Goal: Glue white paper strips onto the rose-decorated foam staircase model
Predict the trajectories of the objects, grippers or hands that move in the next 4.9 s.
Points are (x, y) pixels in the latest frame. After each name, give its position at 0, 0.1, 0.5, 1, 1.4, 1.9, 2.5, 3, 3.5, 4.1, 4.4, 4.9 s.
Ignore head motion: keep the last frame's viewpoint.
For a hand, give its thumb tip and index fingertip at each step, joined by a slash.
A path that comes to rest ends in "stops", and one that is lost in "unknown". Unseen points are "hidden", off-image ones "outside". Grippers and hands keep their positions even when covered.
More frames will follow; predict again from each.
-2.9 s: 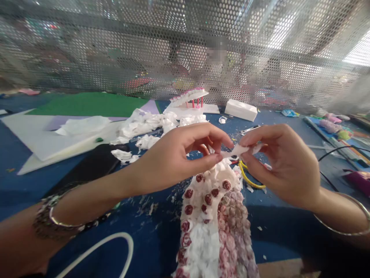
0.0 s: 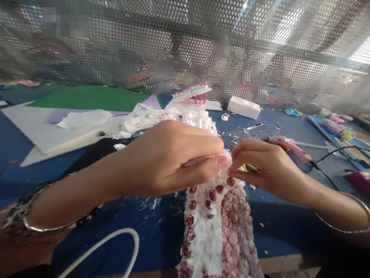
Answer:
white paper strip: (226, 157) (225, 157) (226, 157) (224, 159) (223, 157) (223, 158) (231, 167) (242, 157) (245, 156) (237, 159) (236, 159) (234, 164)
left hand: (224, 158)/(189, 170) (223, 159)/(189, 168) (222, 157)/(191, 169) (218, 155)/(190, 168) (218, 159)/(190, 168) (217, 157)/(193, 168) (226, 168)/(225, 178) (233, 157)/(228, 162) (236, 168)/(223, 179) (222, 157)/(215, 161) (223, 159)/(215, 161) (226, 165)/(222, 168)
right hand: (233, 174)/(233, 176) (231, 174)/(230, 177) (237, 171)/(228, 173) (235, 180)/(224, 176) (242, 180)/(232, 180) (239, 183)/(230, 180) (233, 171)/(233, 168) (240, 162)/(233, 148) (255, 143)/(258, 146) (235, 170)/(237, 173) (239, 171)/(239, 175) (246, 173)/(239, 154)

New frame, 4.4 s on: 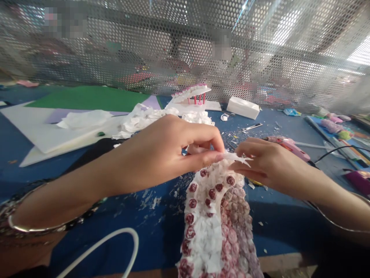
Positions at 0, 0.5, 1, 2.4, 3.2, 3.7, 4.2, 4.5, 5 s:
white paper strip: (235, 158) (234, 163) (229, 150) (217, 131) (216, 132) (220, 142) (226, 161) (231, 160) (230, 167)
left hand: (222, 158)/(214, 160) (225, 164)/(222, 167) (233, 155)/(223, 161) (213, 116)/(215, 143) (214, 116)/(215, 143) (220, 127)/(214, 155) (229, 164)/(225, 174) (232, 179)/(223, 181) (228, 182)/(234, 160)
right hand: (238, 170)/(238, 174) (245, 171)/(238, 153) (248, 157)/(238, 153) (245, 172)/(235, 177) (243, 173)/(239, 179) (242, 170)/(238, 173) (239, 175)/(230, 163) (240, 176)/(233, 172) (244, 183)/(245, 187)

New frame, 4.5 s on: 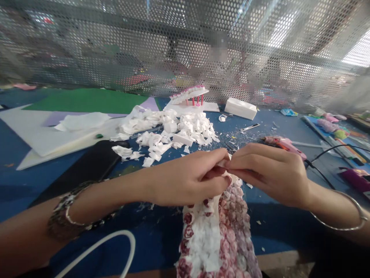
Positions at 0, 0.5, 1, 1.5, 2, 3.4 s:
left hand: (229, 178)/(220, 181) (225, 182)/(231, 160) (222, 190)/(229, 163) (217, 190)/(229, 174) (217, 189)/(230, 177) (219, 175)/(223, 159)
right hand: (237, 175)/(229, 171) (241, 182)/(242, 186) (235, 179)/(235, 182) (238, 179)/(235, 184) (244, 181)/(240, 188) (246, 149)/(246, 152)

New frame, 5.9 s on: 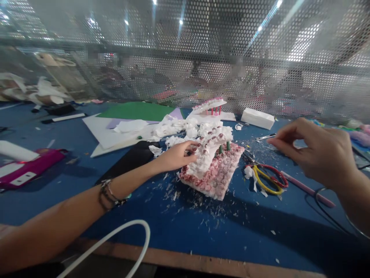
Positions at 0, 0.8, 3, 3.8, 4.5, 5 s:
rose-decorated foam staircase model: (211, 164) (213, 167) (217, 170) (222, 180) stops
pink hot glue gun: hidden hidden (316, 147) (260, 164) (258, 166) (264, 164)
left hand: (196, 156)/(199, 146) (198, 156)/(201, 147) (200, 160)/(201, 153) (206, 169)/(205, 160) stops
right hand: (271, 141)/(280, 141) (260, 149)/(263, 149) (311, 156)/(327, 161) (261, 187)/(269, 163) (261, 187)/(263, 166) (266, 184)/(269, 164)

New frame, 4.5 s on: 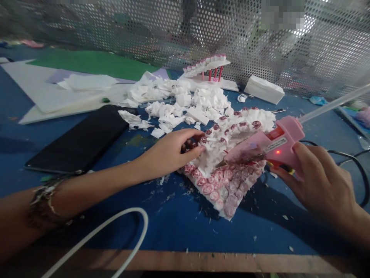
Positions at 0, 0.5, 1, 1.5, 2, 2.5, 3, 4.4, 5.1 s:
pink hot glue gun: (273, 144) (279, 141) (287, 139) (297, 135) (299, 136) (290, 139) (290, 140) (287, 141) (298, 136)
right hand: (274, 169)/(285, 143) (280, 164)/(292, 140) (288, 160)/(304, 134) (296, 159)/(318, 132) (296, 159)/(324, 132) (295, 162)/(315, 136) (297, 164)/(315, 138) (291, 162)/(313, 138) (299, 161)/(326, 132)

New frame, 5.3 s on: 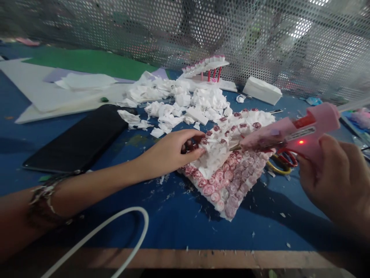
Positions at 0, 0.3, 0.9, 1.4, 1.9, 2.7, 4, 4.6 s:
rose-decorated foam staircase model: (227, 161) (226, 161) (227, 161) (223, 161) (214, 129) (211, 151) stops
pink hot glue gun: (297, 133) (290, 136) (346, 121) (328, 140) (332, 142) stops
small white paper piece: hidden hidden hidden hidden (255, 149) (272, 146) (218, 128) (221, 122)
left hand: (208, 149)/(204, 136) (208, 149)/(204, 137) (207, 150)/(203, 136) (202, 147)/(198, 136) (185, 119)/(181, 111) (245, 136)/(246, 119) (216, 115)/(224, 116) (224, 123)/(210, 138)
right hand: (296, 160)/(324, 130) (294, 158)/(315, 131) (314, 154)/(369, 121) (331, 143)/(337, 152) (267, 169)/(256, 161) (277, 145)/(274, 143) (226, 116)/(207, 126) (231, 123)/(230, 132)

